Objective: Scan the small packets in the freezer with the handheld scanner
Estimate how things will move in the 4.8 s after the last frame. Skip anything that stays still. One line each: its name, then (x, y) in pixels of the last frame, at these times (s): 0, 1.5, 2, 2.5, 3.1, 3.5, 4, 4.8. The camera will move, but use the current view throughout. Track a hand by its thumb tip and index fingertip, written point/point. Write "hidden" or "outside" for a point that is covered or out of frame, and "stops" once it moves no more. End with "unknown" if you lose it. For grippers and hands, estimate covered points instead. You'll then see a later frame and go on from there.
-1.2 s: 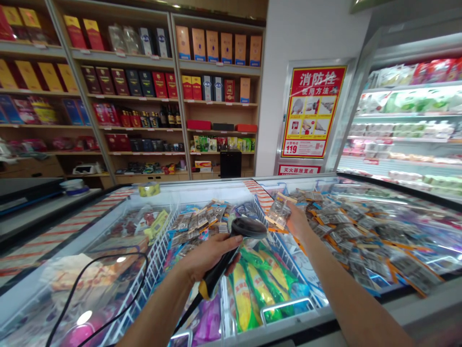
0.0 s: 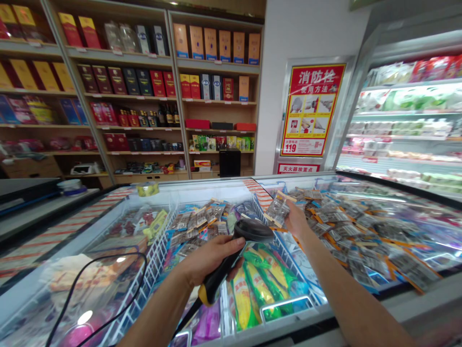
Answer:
black and yellow handheld barcode scanner: (232, 254) (201, 236) (166, 249) (177, 253) (194, 248) (198, 241) (230, 260) (234, 243)
small orange-edged snack packet: hidden hidden (223, 232) (231, 226) (252, 218) (259, 215) (278, 211) (276, 209)
left hand: (247, 239)/(241, 256) (216, 219)/(212, 239) (183, 227)/(180, 249) (190, 232)/(188, 253) (206, 232)/(202, 257) (212, 224)/(206, 248) (244, 241)/(238, 261) (251, 234)/(244, 242)

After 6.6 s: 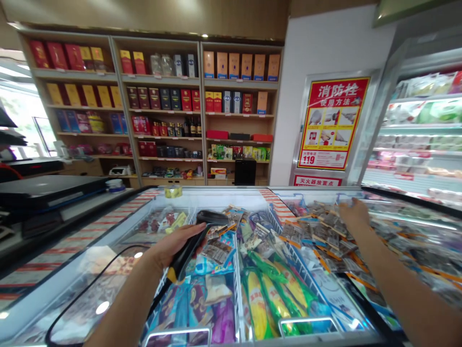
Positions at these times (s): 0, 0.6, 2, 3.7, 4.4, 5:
black and yellow handheld barcode scanner: (193, 241) (193, 244) (245, 260) (197, 230) (210, 238) (221, 243)
small orange-edged snack packet: hidden (230, 221) (286, 216) hidden hidden hidden
small blue-edged snack packet: hidden hidden hidden hidden (252, 230) (267, 229)
left hand: (209, 225)/(207, 238) (205, 229)/(204, 243) (259, 246)/(253, 259) (205, 213)/(209, 224) (223, 221)/(223, 233) (234, 228)/(230, 240)
right hand: (337, 203)/(347, 202) (231, 217)/(233, 221) (290, 211)/(289, 206) (238, 298)/(225, 287) (258, 233)/(259, 231) (277, 231)/(272, 221)

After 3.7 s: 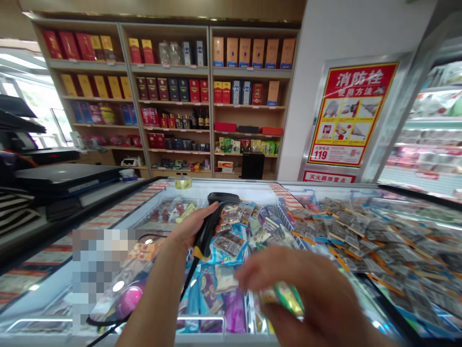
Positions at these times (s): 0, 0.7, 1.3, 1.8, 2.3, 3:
black and yellow handheld barcode scanner: (212, 221) (225, 229) (237, 235) (235, 237) (237, 238) (259, 253)
small blue-edged snack packet: hidden (265, 224) (279, 223) (276, 233) (276, 234) (299, 213)
left hand: (219, 204)/(223, 215) (238, 213)/(237, 225) (250, 221)/(245, 233) (252, 223)/(245, 234) (252, 223)/(246, 235) (275, 238)/(271, 253)
right hand: (265, 293)/(248, 281) (270, 227)/(271, 225) (291, 225)/(284, 215) (285, 232)/(295, 230) (277, 229)/(283, 230) (304, 206)/(302, 201)

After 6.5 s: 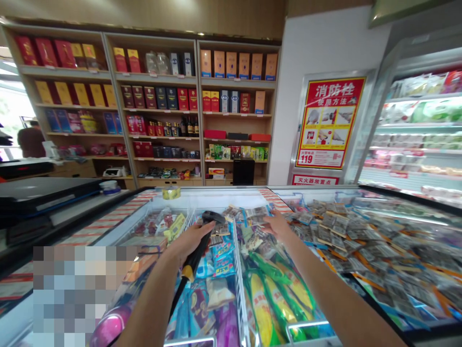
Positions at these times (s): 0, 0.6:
black and yellow handheld barcode scanner: (202, 240) (223, 249)
small clear snack packet: (258, 215) (275, 219)
left hand: (219, 221)/(211, 236) (239, 231)/(233, 250)
right hand: (262, 218)/(264, 213) (279, 224)/(283, 218)

